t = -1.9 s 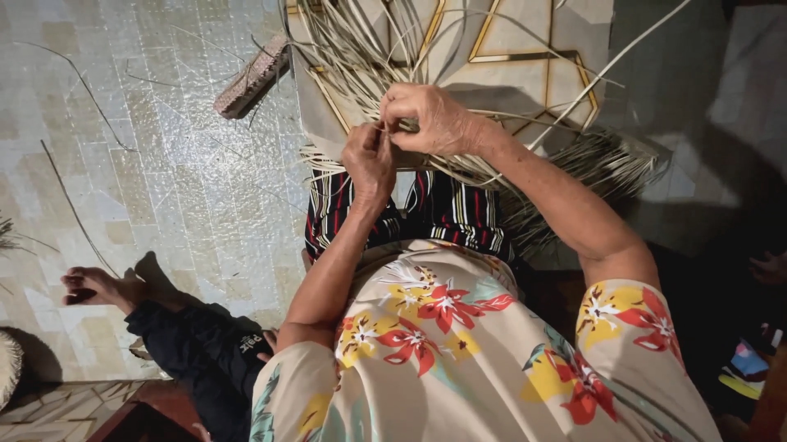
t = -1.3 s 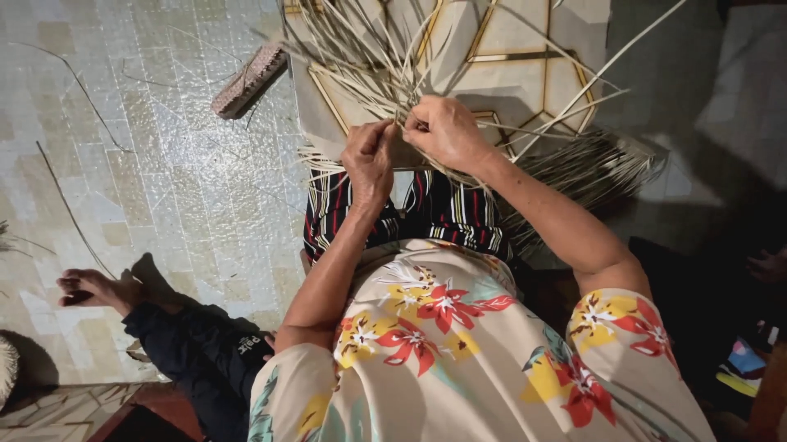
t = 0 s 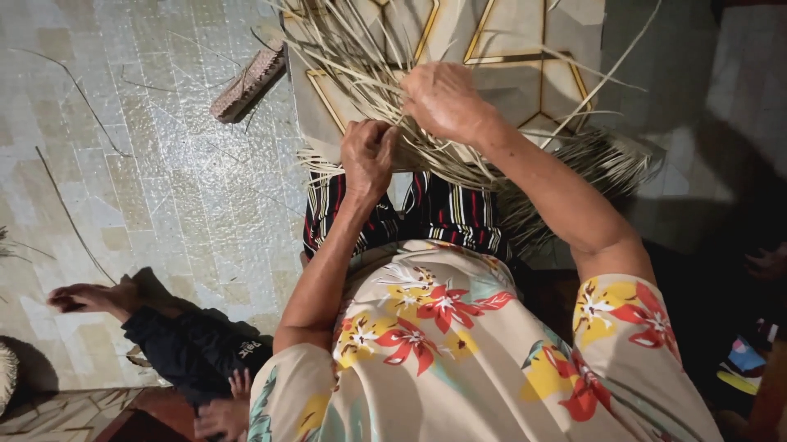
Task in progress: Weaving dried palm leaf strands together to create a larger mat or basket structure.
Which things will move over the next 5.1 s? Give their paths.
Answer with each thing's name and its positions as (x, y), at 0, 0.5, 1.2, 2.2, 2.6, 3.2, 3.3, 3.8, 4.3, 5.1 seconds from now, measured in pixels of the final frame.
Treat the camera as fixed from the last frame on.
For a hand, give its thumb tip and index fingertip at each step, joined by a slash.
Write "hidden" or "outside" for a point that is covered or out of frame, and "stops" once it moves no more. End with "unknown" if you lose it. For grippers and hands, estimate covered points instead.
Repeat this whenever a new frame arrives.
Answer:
left hand: (394, 128)/(391, 136) (392, 128)/(393, 133) (393, 117)/(377, 147) (394, 122)/(389, 134) (394, 125)/(388, 136) (386, 126)/(380, 129) (389, 122)/(383, 120) (392, 121)/(386, 139) (388, 116)/(380, 141) (402, 123)/(393, 134)
right hand: (406, 106)/(419, 111) (392, 111)/(395, 120) (393, 134)/(413, 124) (410, 136)/(428, 134) (409, 137)/(425, 138) (382, 132)/(371, 139) (370, 127)/(359, 132) (386, 110)/(392, 111) (392, 135)/(397, 122) (414, 131)/(436, 143)

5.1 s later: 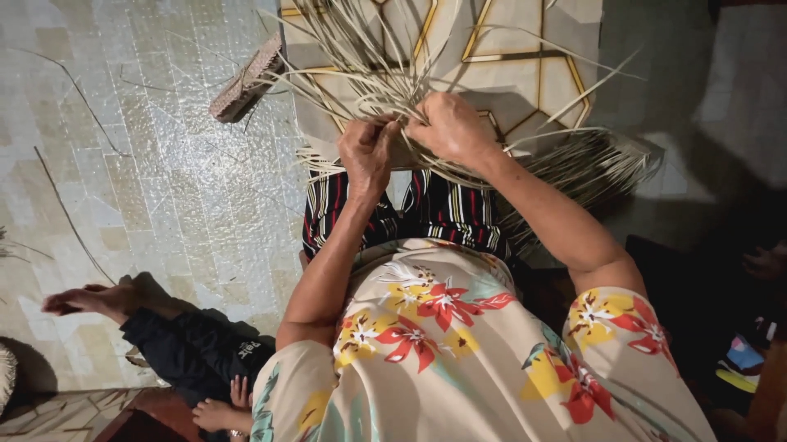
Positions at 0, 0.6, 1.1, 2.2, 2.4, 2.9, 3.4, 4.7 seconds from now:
left hand: (399, 122)/(390, 133) (390, 121)/(382, 134) (392, 123)/(388, 139) (393, 119)/(391, 142) (392, 124)/(394, 133) (389, 120)/(377, 144) (393, 117)/(393, 119) (389, 117)/(395, 126)
right hand: (412, 130)/(434, 142) (402, 141)/(410, 141) (394, 113)/(388, 117) (373, 114)/(374, 113) (403, 96)/(396, 106) (385, 137)/(408, 132) (413, 120)/(431, 119) (400, 110)/(412, 108)

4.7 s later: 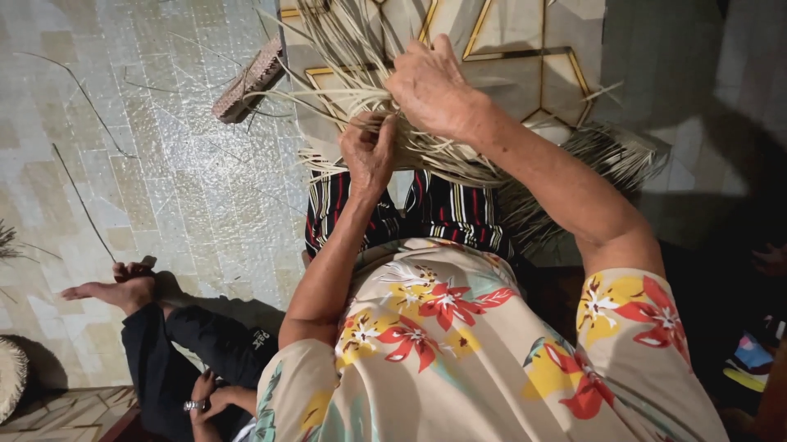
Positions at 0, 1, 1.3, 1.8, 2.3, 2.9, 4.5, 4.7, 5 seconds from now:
partly woven palm leaf piece: (400, 123) (394, 126) (402, 125) (402, 128) (399, 129) (403, 138) (424, 131) (422, 127) (417, 137)
left hand: (390, 117)/(396, 126) (394, 119)/(392, 125) (397, 121)/(397, 127) (392, 129)/(390, 136) (391, 125)/(389, 137) (216, 70)/(210, 106) (365, 5)/outside unknown
right hand: (401, 110)/(413, 107) (408, 140)/(416, 149) (412, 150)/(418, 154) (584, 95)/(705, 25) (420, 168)/(412, 132) (425, 154)/(411, 152) (453, 134)/(447, 126) (431, 144)/(444, 94) (422, 161)/(447, 88)

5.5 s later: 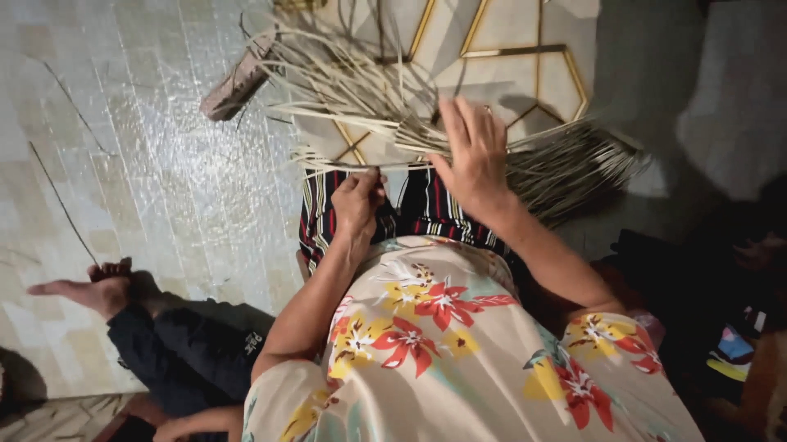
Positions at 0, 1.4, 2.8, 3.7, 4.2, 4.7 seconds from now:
single dried palm leaf strand: hidden (367, 188) (380, 184) (423, 193) (409, 239) (494, 210)
left hand: (374, 172)/(373, 180) (267, 113)/(269, 114) (245, 75)/(262, 82) (420, 187)/(418, 190) (423, 171)/(424, 171) (401, 167)/(401, 174)
right hand: (429, 157)/(438, 102) (462, 277)/(460, 271) (473, 262)/(463, 258) (435, 182)/(437, 179) (422, 186)/(421, 177) (506, 120)/(500, 129)

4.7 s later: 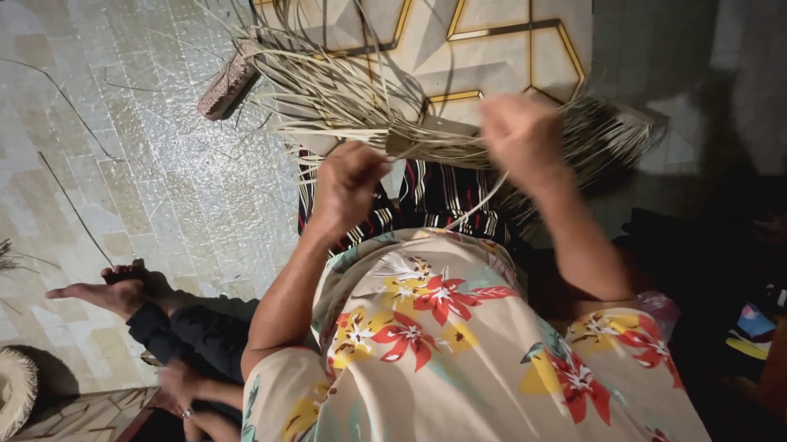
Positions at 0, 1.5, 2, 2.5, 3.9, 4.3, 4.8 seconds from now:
partly woven palm leaf piece: (403, 135) (416, 114) (406, 115) (395, 111) (390, 110) (394, 111) (401, 115)
right hand: (490, 108)/(484, 118) (433, 117)/(437, 113) (427, 135)/(431, 120) (398, 130)/(402, 125) (395, 119)/(407, 123) (394, 132)/(395, 124) (416, 134)/(416, 134)

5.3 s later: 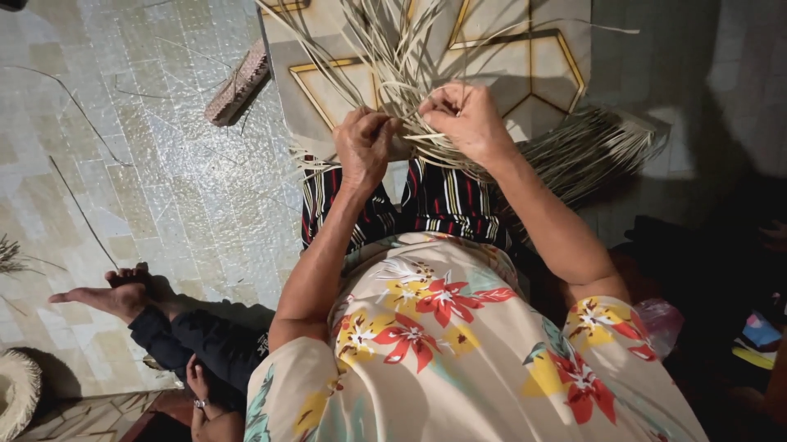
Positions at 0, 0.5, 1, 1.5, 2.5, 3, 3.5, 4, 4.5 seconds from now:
left hand: (398, 118)/(393, 124) (395, 122)/(396, 128) (394, 127)/(393, 129) (396, 124)/(394, 125) (399, 131)/(397, 130) (401, 129)/(395, 131) (396, 130)/(389, 139) (399, 131)/(393, 137) (400, 133)/(396, 130)
right hand: (425, 116)/(426, 120) (426, 134)/(421, 128) (416, 138)/(422, 132) (413, 138)/(418, 139) (400, 120)/(405, 119) (400, 136)/(411, 128) (425, 148)/(423, 143) (418, 143)/(419, 142) (405, 122)/(402, 121)

